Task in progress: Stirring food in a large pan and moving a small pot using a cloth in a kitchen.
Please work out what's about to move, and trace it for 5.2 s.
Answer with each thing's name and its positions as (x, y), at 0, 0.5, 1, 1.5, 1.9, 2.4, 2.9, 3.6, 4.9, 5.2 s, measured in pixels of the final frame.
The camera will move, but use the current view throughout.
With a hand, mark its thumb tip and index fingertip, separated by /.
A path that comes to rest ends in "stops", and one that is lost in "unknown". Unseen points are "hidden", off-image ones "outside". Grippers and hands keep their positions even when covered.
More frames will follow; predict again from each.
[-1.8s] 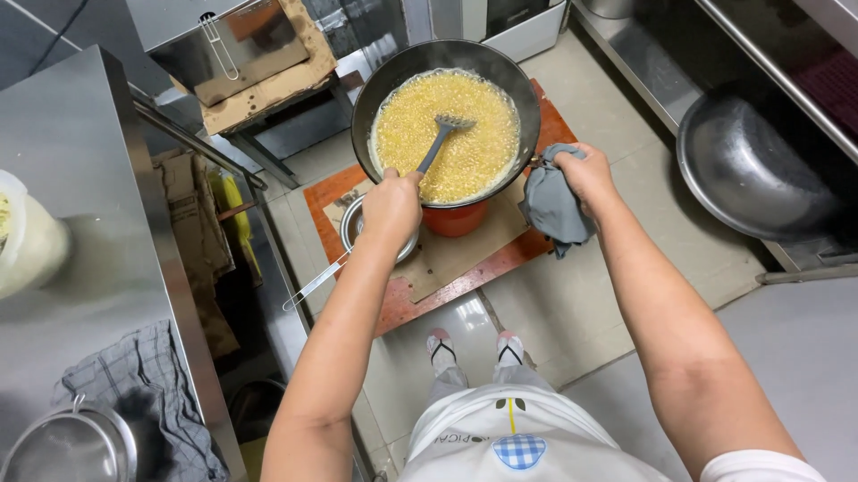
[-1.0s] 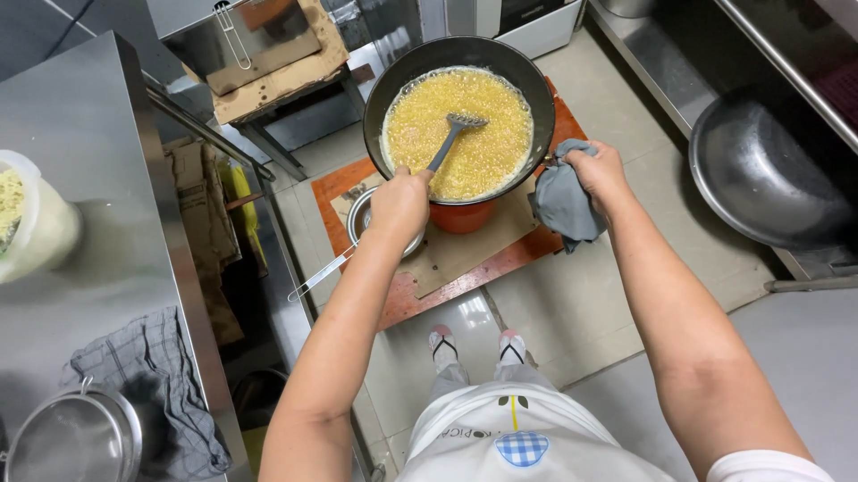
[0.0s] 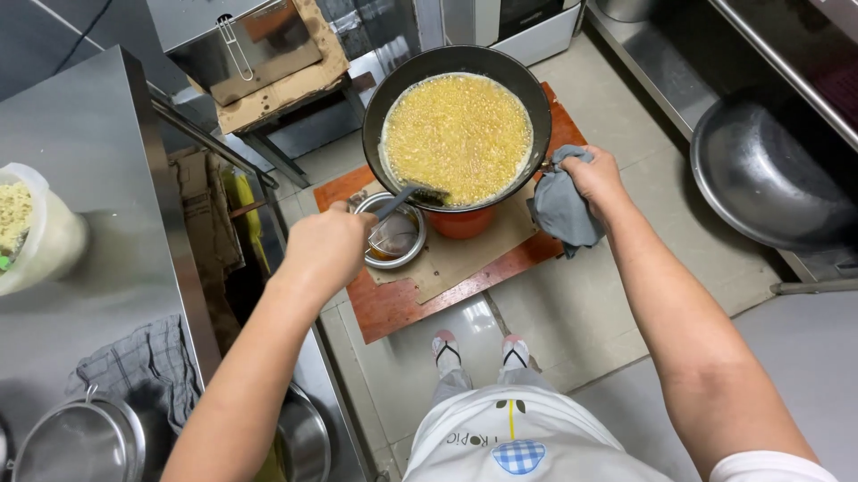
gray slotted spatula: (397, 201) (414, 154) (449, 140) (439, 191) (394, 191) (429, 186) (452, 144) (400, 173) (431, 157) (436, 136)
left hand: (360, 236)/(368, 232) (390, 195)/(398, 187) (431, 188)/(431, 179) (406, 231)/(410, 221) (351, 225)/(360, 218) (396, 226)/(402, 221) (429, 186)/(430, 172) (372, 221)/(375, 214) (406, 202)/(410, 195) (423, 184)/(427, 180)

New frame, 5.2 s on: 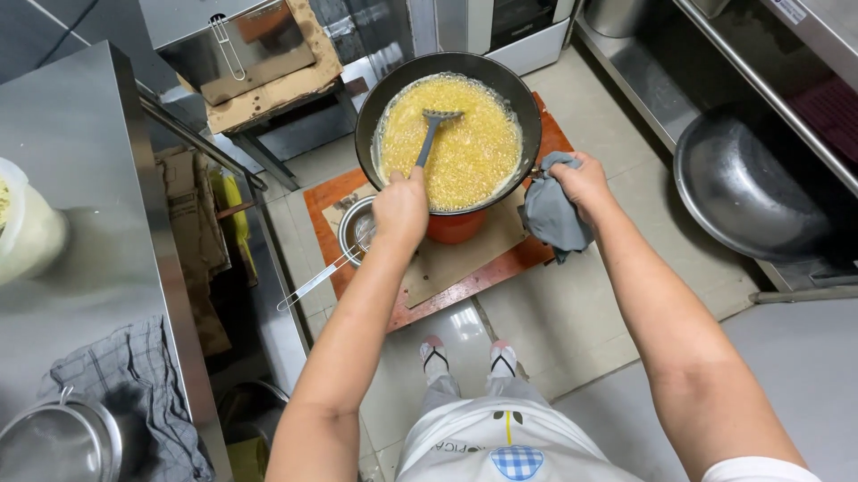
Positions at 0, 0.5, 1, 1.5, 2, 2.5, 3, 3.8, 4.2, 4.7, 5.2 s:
gray slotted spatula: (428, 141) (452, 170) (424, 201) (402, 206) (443, 164) (431, 149) (402, 186) (382, 193) (390, 153) (428, 132) (443, 182)
left hand: (414, 187)/(417, 184) (432, 221)/(431, 215) (387, 238)/(393, 228) (365, 239)/(373, 232) (422, 207)/(422, 198) (406, 197)/(411, 191) (368, 229)/(377, 223) (346, 228)/(352, 225) (361, 193)/(366, 190) (406, 178)/(411, 166) (410, 218)/(416, 208)

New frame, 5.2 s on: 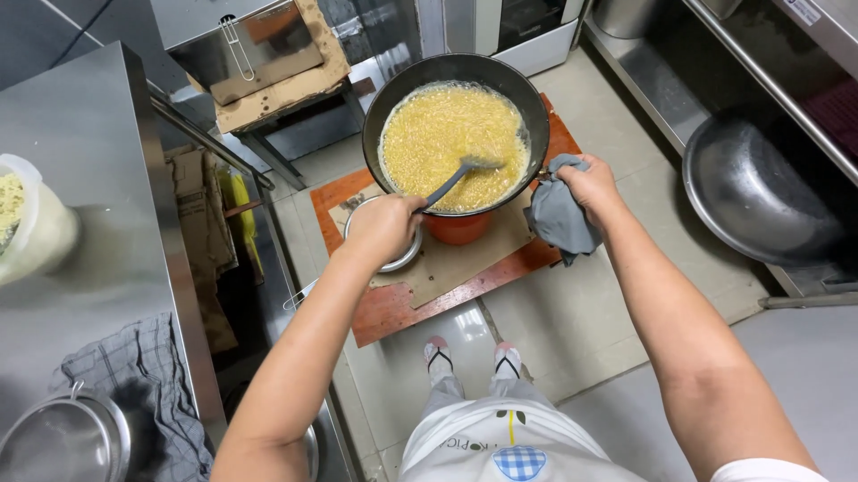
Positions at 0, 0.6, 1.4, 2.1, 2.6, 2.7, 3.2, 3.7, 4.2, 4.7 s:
gray slotted spatula: (449, 183) (385, 191) (452, 165) (405, 162) (393, 196) (385, 195) (403, 201) (408, 151) (382, 166) (421, 209)
left hand: (416, 219)/(422, 209) (335, 225)/(346, 215) (426, 206)/(429, 197) (378, 206)/(384, 204) (358, 232)/(366, 229) (350, 231)/(358, 224) (369, 238)/(374, 229) (387, 184)/(391, 176) (365, 193)/(370, 190) (397, 220)/(408, 218)

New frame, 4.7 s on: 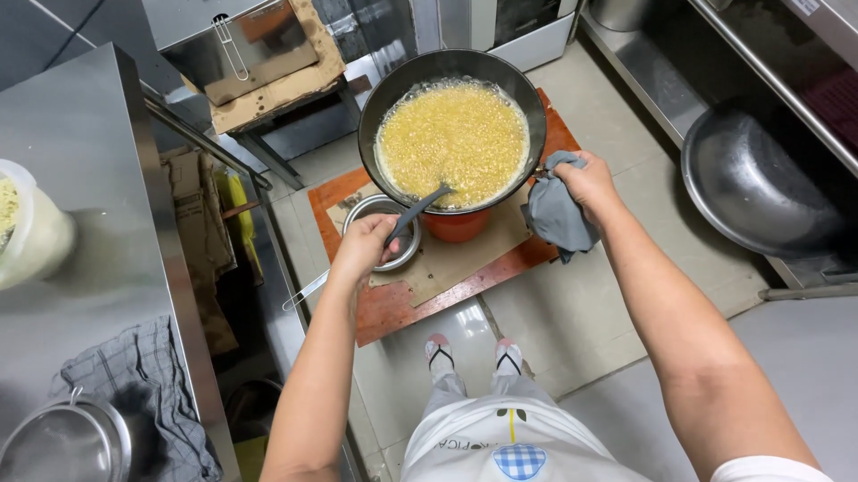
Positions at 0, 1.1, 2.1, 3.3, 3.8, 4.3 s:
gray slotted spatula: (417, 208) (433, 192) (428, 185) (417, 196) (412, 194) (401, 167)
left hand: (393, 220)/(404, 218) (402, 247)/(405, 234) (403, 237)/(404, 222) (389, 209)/(398, 207) (387, 210)/(394, 208) (380, 208)/(383, 201)

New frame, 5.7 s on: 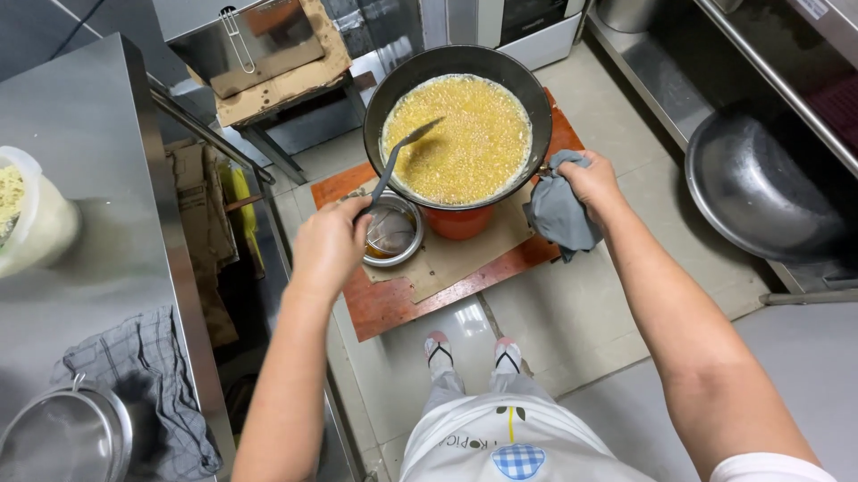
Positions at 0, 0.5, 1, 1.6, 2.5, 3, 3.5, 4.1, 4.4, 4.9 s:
gray slotted spatula: (391, 159) (405, 207) (428, 167) (448, 137) (451, 185) (410, 199) (400, 199) (435, 147) (443, 131) (405, 144)
left hand: (367, 219)/(370, 205) (366, 245)/(376, 244) (401, 209)/(411, 205) (428, 183)/(435, 175) (417, 229)/(423, 217) (367, 233)/(376, 223) (363, 237)/(370, 230) (412, 193)/(414, 183) (417, 175)/(420, 167) (379, 188)/(382, 189)

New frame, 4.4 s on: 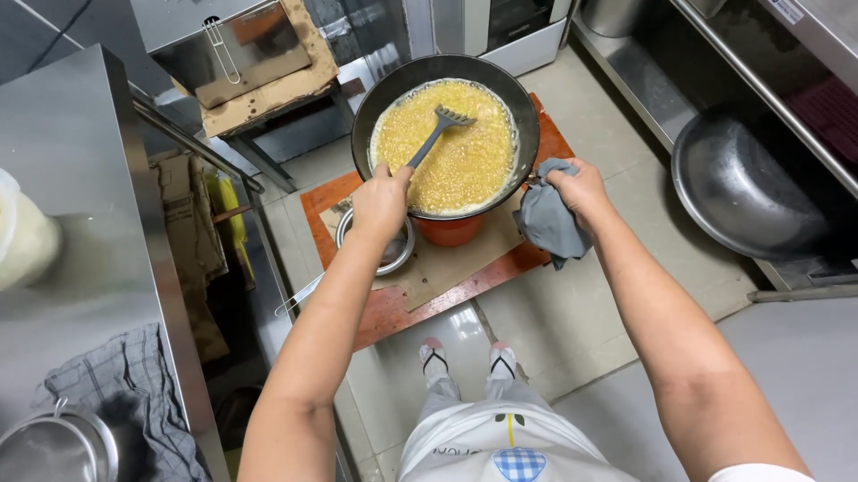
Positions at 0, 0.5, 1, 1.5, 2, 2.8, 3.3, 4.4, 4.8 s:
gray slotted spatula: (430, 141) (392, 154) (382, 201) (374, 210) (418, 191) (446, 154) (449, 193) (421, 200) (440, 157)
left hand: (406, 185)/(408, 176) (367, 198)/(371, 199) (365, 247)/(370, 246) (335, 251)/(346, 244) (389, 239)/(395, 235) (437, 201)/(439, 194) (420, 238)/(424, 224) (389, 248)/(396, 238) (422, 200)/(424, 191)

